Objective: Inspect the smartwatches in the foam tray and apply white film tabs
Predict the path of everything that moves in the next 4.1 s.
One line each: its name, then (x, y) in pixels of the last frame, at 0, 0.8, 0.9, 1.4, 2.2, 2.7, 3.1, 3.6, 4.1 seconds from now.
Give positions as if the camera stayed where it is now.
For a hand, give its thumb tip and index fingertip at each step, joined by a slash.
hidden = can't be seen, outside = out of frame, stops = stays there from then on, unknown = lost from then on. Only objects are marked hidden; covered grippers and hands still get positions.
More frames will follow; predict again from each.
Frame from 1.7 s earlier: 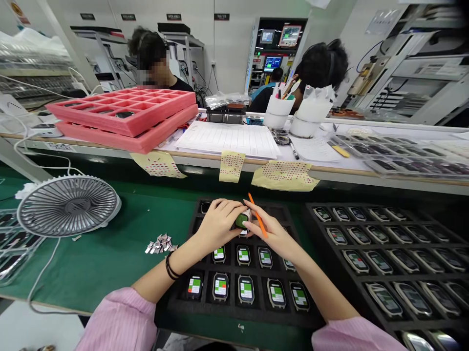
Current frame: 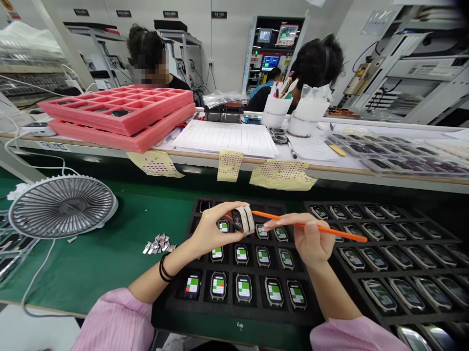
orange stick tool: (309, 226) (312, 229) (310, 231) (300, 231) (271, 208) (274, 204) (267, 204) (267, 204) (246, 217)
silver smartwatch body: (240, 220) (241, 221) (241, 221) (238, 219) (245, 216) (233, 205) (239, 207) stops
silver smartwatch body: (249, 218) (250, 219) (250, 219) (248, 217) (252, 212) (253, 208) (256, 209) stops
left hand: (243, 232)/(248, 208) (242, 230)/(250, 207) (241, 230)/(250, 206) (241, 229)/(247, 205) (250, 230)/(249, 205) (237, 215)/(237, 197) (242, 217)/(242, 205) (229, 217)/(224, 214) (225, 223)/(223, 218)
right hand: (309, 222)/(279, 224) (303, 223)/(276, 229) (302, 223)/(277, 230) (288, 224)/(267, 230) (250, 216)/(263, 215) (258, 205)/(266, 208) (257, 209)/(261, 207) (258, 209)/(262, 207) (245, 224)/(240, 223)

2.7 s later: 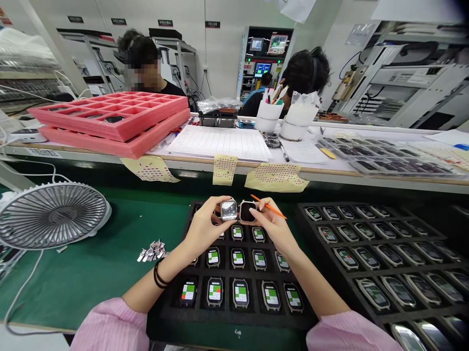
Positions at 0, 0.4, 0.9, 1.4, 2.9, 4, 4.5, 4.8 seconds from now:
orange stick tool: (268, 207) (263, 207) (262, 207) (242, 220) (256, 206) hidden (250, 209) (253, 208)
silver smartwatch body: (219, 232) (219, 232) (219, 232) (219, 234) (229, 214) (223, 209) stops
silver smartwatch body: (237, 232) (237, 232) (237, 232) (235, 233) (246, 211) (238, 235) (240, 217) (242, 216)
left hand: (233, 219)/(232, 201) (238, 221)/(238, 209) (225, 221)/(220, 218) (221, 227)/(219, 222) (230, 204)/(229, 206) (223, 200)/(225, 201) (228, 208)/(229, 199) (225, 204)/(229, 196)
right hand: (253, 208)/(261, 211) (252, 212)/(257, 210) (253, 212)/(258, 210) (241, 228)/(236, 226) (246, 215)/(248, 203) (235, 225)/(239, 227) (243, 220)/(244, 210) (246, 215)/(247, 208)

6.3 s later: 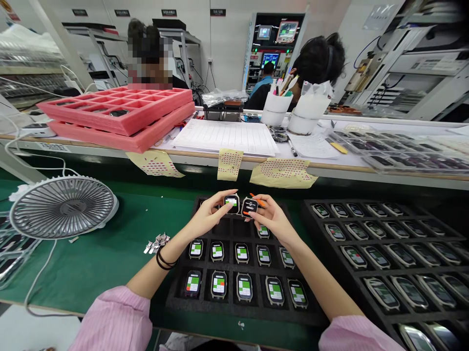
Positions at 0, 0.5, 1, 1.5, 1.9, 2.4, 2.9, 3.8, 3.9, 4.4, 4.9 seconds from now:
silver smartwatch body: (232, 204) (231, 206) (230, 205) (230, 206) (232, 204) (230, 207) (230, 206) (229, 210) (229, 208) (225, 202) (219, 204)
silver smartwatch body: (250, 207) (251, 210) (251, 208) (252, 209) (251, 205) (259, 208) (255, 208) (264, 208) (263, 207) (255, 208) (254, 210)
left hand: (233, 204)/(237, 191) (231, 201)/(238, 195) (231, 200)/(237, 194) (229, 200)/(236, 195) (235, 209)/(236, 193) (232, 202)/(236, 196) (230, 200)/(236, 196) (233, 202)/(235, 203) (235, 204)/(235, 202) (232, 203)/(231, 194) (223, 192)/(225, 197)
right hand: (250, 212)/(254, 201) (254, 207)/(255, 201) (254, 208)/(255, 201) (256, 203)/(256, 201) (250, 212)/(255, 200) (258, 201)/(260, 202) (254, 206)/(258, 201) (261, 199)/(265, 201) (260, 200)/(264, 201) (250, 215)/(255, 202) (249, 214)/(255, 203)

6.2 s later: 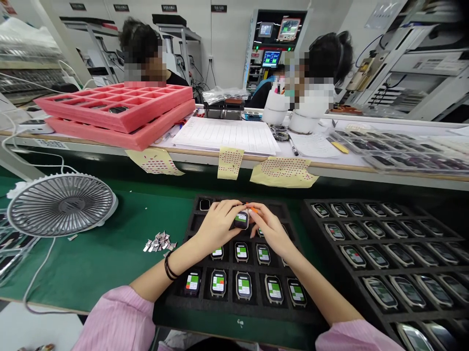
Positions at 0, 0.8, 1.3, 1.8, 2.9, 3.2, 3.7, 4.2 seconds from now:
orange stick tool: (252, 208) (247, 210) (269, 212) (268, 213) (317, 229) (319, 230) (314, 231) (307, 235)
silver smartwatch body: (240, 220) (232, 210) (239, 222) (243, 225) (241, 223) stops
silver smartwatch body: (247, 213) (241, 208) (249, 221) (252, 224) (251, 221) stops
left hand: (239, 222)/(246, 208) (237, 219)/(239, 200) (244, 228)/(250, 211) (246, 232)/(252, 215) (244, 232)/(251, 208) (244, 233)/(251, 209) (244, 230)/(249, 206) (243, 228)/(248, 206)
right hand: (251, 212)/(244, 207) (241, 215)/(246, 220) (249, 227)/(260, 217) (253, 229)/(260, 218) (311, 228)/(293, 224) (313, 227)/(295, 228) (304, 228)/(286, 229) (295, 230)/(277, 231)

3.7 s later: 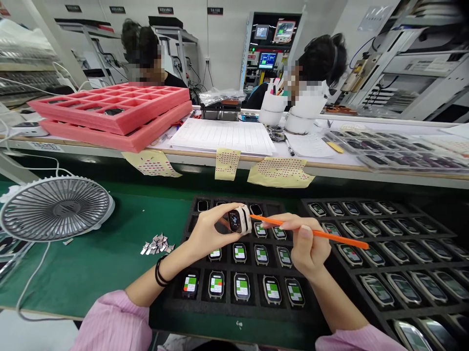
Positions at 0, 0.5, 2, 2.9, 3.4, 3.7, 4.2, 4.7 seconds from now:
orange stick tool: (309, 231) (302, 235) (276, 206) (287, 204) (301, 214) (305, 216) (286, 223) (290, 222)
silver smartwatch body: (237, 221) (236, 221) (235, 210) (198, 225) stops
silver smartwatch body: (247, 219) (246, 219) (251, 210) (273, 209) stops
left hand: (241, 231)/(246, 207) (240, 229)/(245, 207) (240, 222)/(229, 185) (199, 231)/(204, 220) unknown
right hand: (299, 228)/(282, 229) (291, 231)/(273, 232) (254, 211)/(268, 209) (269, 206)/(280, 207) (292, 204)/(285, 202) (296, 211)/(287, 208) (282, 223)/(277, 224) (276, 223)/(276, 225)

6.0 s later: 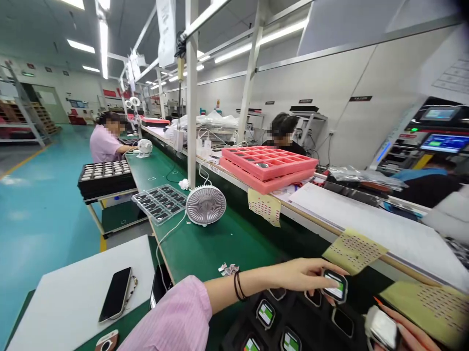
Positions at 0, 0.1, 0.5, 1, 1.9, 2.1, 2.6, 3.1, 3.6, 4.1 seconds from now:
orange stick tool: hidden hidden (422, 346) (433, 348) outside outside (430, 349) (430, 349) (434, 348) (427, 348)
silver smartwatch body: (335, 285) (332, 280) (337, 286) (339, 291) (345, 295) (349, 299) (343, 292) (345, 296) stops
silver smartwatch body: hidden hidden (385, 318) (392, 325) (397, 329) (396, 327) (389, 319) (392, 322) (395, 329) (389, 320)
left hand: (342, 289)/(353, 277) (338, 285)/(350, 272) (357, 297)/(355, 281) (358, 298)/(357, 289) (354, 285)/(365, 289) (357, 290)/(369, 292) (359, 310)/(363, 288) (359, 303)/(366, 294) (351, 290)/(361, 291) (354, 309)/(361, 287)

